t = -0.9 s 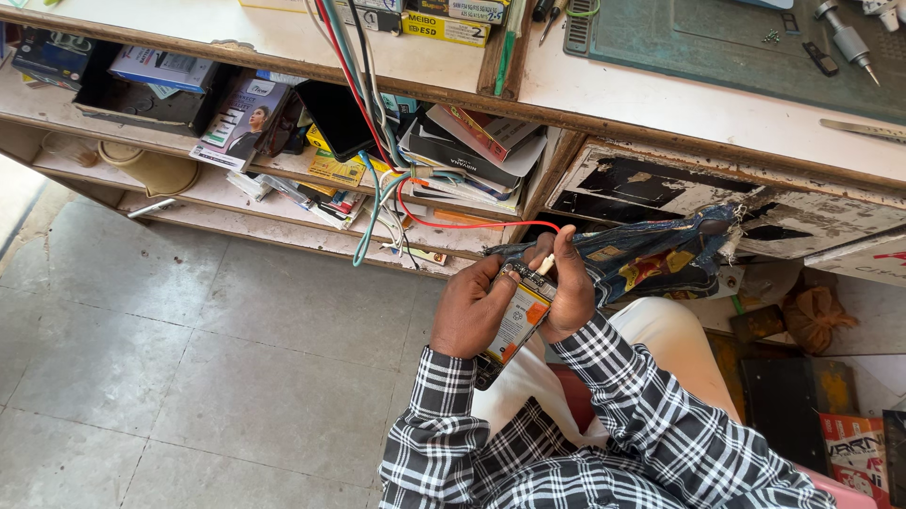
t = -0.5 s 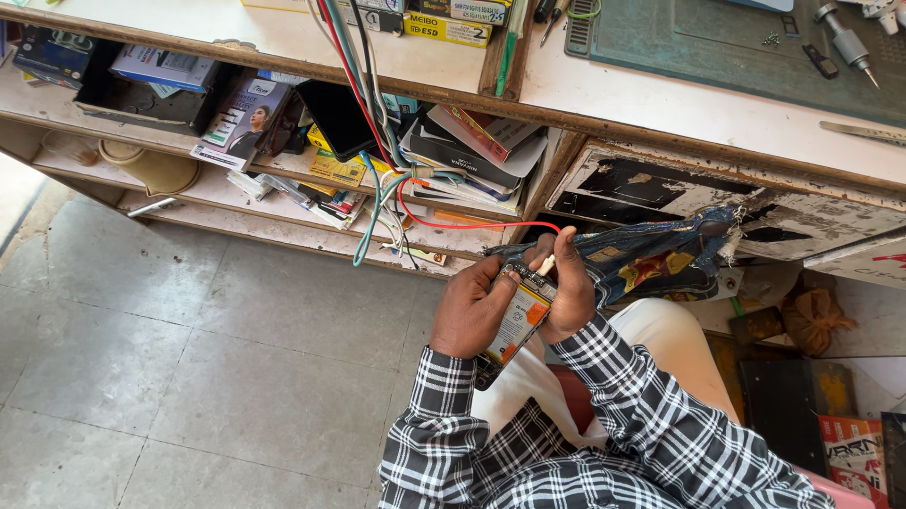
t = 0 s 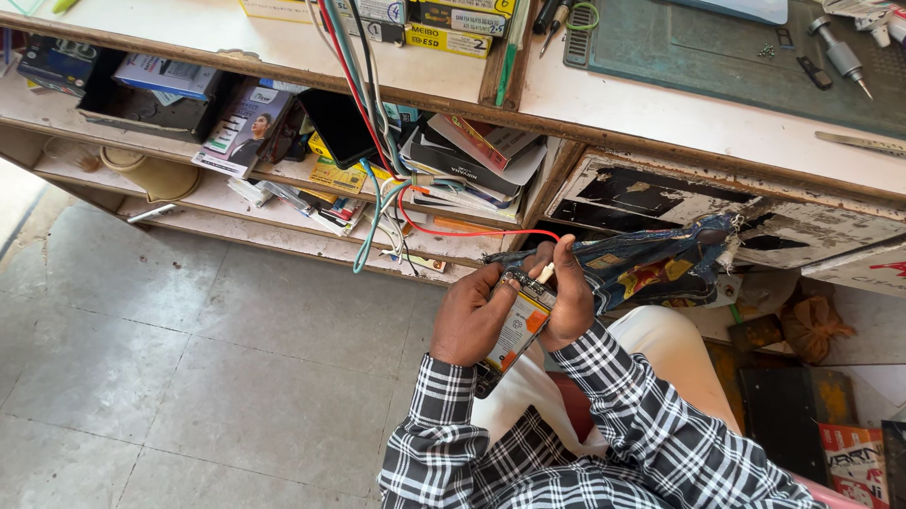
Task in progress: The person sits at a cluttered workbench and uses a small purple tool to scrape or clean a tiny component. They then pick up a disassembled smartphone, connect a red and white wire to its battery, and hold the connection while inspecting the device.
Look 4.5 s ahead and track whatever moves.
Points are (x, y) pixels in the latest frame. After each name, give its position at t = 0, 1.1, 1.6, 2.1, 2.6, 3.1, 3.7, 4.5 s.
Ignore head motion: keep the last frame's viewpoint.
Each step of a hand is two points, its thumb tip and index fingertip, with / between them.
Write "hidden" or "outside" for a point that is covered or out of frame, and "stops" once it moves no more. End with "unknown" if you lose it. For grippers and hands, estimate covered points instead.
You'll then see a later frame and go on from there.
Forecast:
disassembled smartphone: (517, 329) (515, 330) (515, 329) (514, 328) (514, 326) (534, 318) stops
left hand: (513, 282)/(514, 286) (513, 283)/(513, 288) (512, 283)/(512, 289) (511, 280)/(510, 288) (513, 282)/(513, 286) (528, 275)/(528, 274) stops

